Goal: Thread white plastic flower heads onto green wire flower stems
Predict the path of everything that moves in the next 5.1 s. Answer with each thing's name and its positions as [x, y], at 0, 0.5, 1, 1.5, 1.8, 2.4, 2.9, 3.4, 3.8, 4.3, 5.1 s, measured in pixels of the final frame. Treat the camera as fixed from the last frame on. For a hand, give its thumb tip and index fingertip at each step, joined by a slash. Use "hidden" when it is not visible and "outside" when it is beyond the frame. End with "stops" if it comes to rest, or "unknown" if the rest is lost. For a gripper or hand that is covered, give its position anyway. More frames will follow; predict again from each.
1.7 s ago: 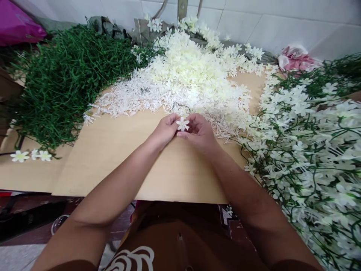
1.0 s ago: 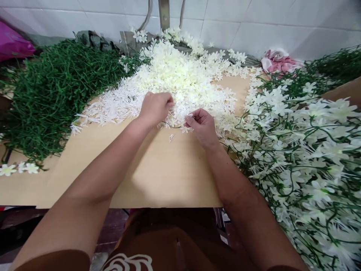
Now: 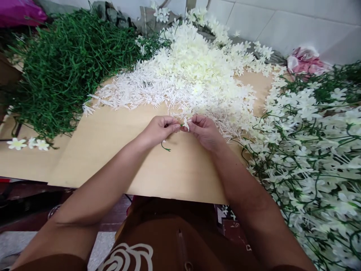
white plastic flower head: [187, 123] [185, 124] [181, 131] [182, 133] [180, 135] [183, 130] [183, 129] [184, 130] [183, 130] [182, 134] [186, 126]
forked green wire stem: [165, 143] [165, 144] [161, 147] [157, 147] [155, 147] [157, 147] [160, 146] [161, 147] [160, 147] [160, 148] [166, 126]
left hand: [181, 127]/[180, 131] [184, 128]/[179, 131] [180, 133]/[179, 135] [180, 135]/[178, 137] [181, 135]/[176, 138] [183, 129]/[180, 135] [181, 127]/[180, 134] [185, 128]/[182, 136] [183, 129]/[181, 137] [181, 132]/[180, 141] [164, 137]/[170, 134]
right hand: [187, 124]/[189, 125] [182, 126]/[190, 126] [176, 134]/[186, 131] [179, 136]/[186, 133] [176, 138]/[185, 134] [181, 131]/[182, 131] [181, 130]/[184, 131] [181, 133]/[186, 132] [180, 131]/[185, 134] [178, 136]/[185, 137] [184, 125]/[191, 126]

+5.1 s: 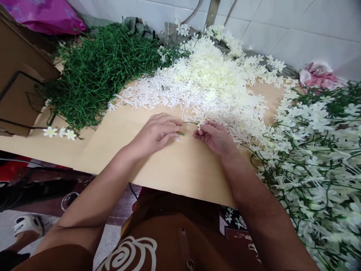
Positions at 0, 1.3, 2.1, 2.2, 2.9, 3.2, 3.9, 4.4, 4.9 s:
white plastic flower head: [201, 126] [175, 148] stops
forked green wire stem: [186, 124] [167, 138] stops
white plastic flower head: hidden hidden hidden hidden [186, 91] [188, 112] [190, 117] [189, 116] [189, 119]
left hand: [181, 135]/[185, 133] [122, 108]/[122, 106] [165, 98]/[166, 97] [176, 98]/[178, 97] [187, 89]/[188, 92] [190, 112]/[184, 120] [195, 114]/[187, 124] [192, 117]/[186, 126] [192, 118]/[185, 127]
right hand: [199, 125]/[204, 128] [196, 117]/[197, 119] [200, 115]/[201, 113] [201, 114]/[202, 114] [198, 111]/[202, 115] [192, 117]/[193, 116] [194, 116]/[195, 119] stops

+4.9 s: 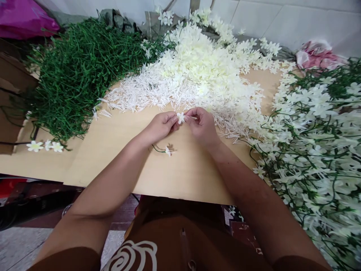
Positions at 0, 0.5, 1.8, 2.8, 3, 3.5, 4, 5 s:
white plastic flower head: [169, 151] [169, 151] [168, 155] [178, 147] [178, 148] [177, 148] [174, 151] [173, 144]
forked green wire stem: [157, 149] [157, 149] [155, 145] [164, 137] stops
white plastic flower head: [181, 118] [182, 118] [176, 124] [181, 118] [180, 119] [180, 122] [179, 125] [177, 126]
left hand: [183, 117]/[177, 127] [181, 120]/[177, 129] [161, 136]/[162, 134] [180, 122]/[174, 120] [181, 122]/[174, 120] [177, 124]/[175, 122] [174, 127]/[175, 126] [182, 117]/[173, 127]
right hand: [184, 117]/[187, 118] [179, 119]/[184, 120] [173, 126]/[180, 124] [182, 120]/[186, 120] [179, 121]/[185, 121] [176, 124]/[183, 123] stops

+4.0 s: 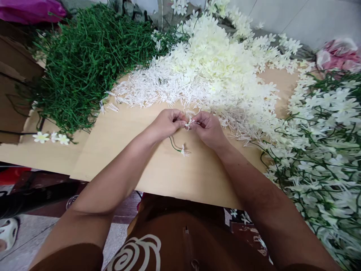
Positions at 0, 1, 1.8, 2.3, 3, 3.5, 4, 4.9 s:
white plastic flower head: [184, 151] [185, 144] [192, 140] [192, 142] hidden hidden hidden hidden
forked green wire stem: [173, 140] [174, 138] [182, 137] [181, 136] hidden hidden hidden hidden
forked green wire stem: [161, 80] [161, 80] [161, 80] [161, 80] [161, 80] [170, 76] [180, 71] [179, 70]
left hand: [184, 125]/[185, 124] [194, 116]/[184, 126] [195, 115]/[184, 126] [198, 113]/[188, 124] [190, 115]/[192, 123] [191, 116]/[192, 123] [191, 116]/[193, 123] [188, 111]/[190, 113]
right hand: [185, 125]/[192, 124] [187, 124]/[191, 124] [184, 124]/[194, 125] [186, 122]/[196, 122] [243, 51]/[238, 59] [170, 81]/[169, 80] [191, 70]/[187, 71] [194, 63]/[197, 60]

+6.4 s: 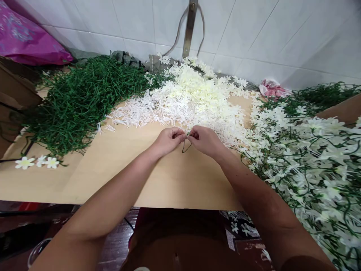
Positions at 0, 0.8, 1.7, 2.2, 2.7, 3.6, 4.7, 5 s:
forked green wire stem: [186, 145] [168, 148] [171, 147] stops
white plastic flower head: hidden hidden [166, 111] [177, 126] [176, 126] [181, 124] [180, 128] [181, 129]
left hand: [187, 136]/[184, 139] [170, 138]/[167, 139] [169, 108]/[167, 111] [179, 120]/[174, 125] [175, 122]/[173, 123] [181, 123]/[176, 124] [182, 128]/[181, 128] [184, 130]/[181, 129]
right hand: [189, 137]/[192, 140] [183, 122]/[186, 124] [192, 119]/[196, 120] [189, 124]/[191, 125] [190, 119]/[195, 122] [184, 125]/[186, 123] [182, 127]/[184, 130] [181, 129]/[179, 127]

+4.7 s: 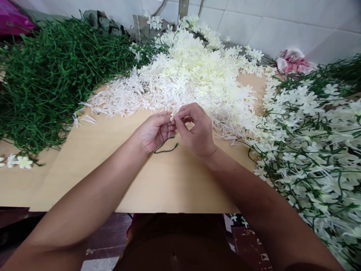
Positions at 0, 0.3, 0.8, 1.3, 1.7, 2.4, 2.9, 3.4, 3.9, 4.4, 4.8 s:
forked green wire stem: [165, 148] [165, 148] [168, 144] [164, 124] [166, 125] [165, 128] [166, 128] [168, 131] [169, 132] [171, 130] [172, 128]
white plastic flower head: [173, 117] [174, 119] [169, 129] [175, 121] [175, 120] [173, 124] [175, 121] [175, 125] [173, 123] [174, 125] [173, 121]
left hand: [176, 117]/[174, 118] [178, 121]/[175, 119] [164, 139]/[165, 139] [174, 124]/[169, 123] [175, 123]/[170, 120] [178, 120]/[168, 122] [178, 122]/[171, 123] [179, 125]/[169, 126] [178, 124]/[170, 126] [180, 124]/[166, 131] [180, 121]/[168, 129]
right hand: [175, 116]/[177, 121] [175, 119]/[172, 116] [166, 128]/[174, 127] [174, 124]/[179, 122] [176, 120]/[183, 120] [169, 126]/[178, 126] [170, 126]/[180, 128] [170, 128]/[180, 128] [167, 127]/[179, 128] [167, 129]/[179, 128] [169, 125]/[179, 125]

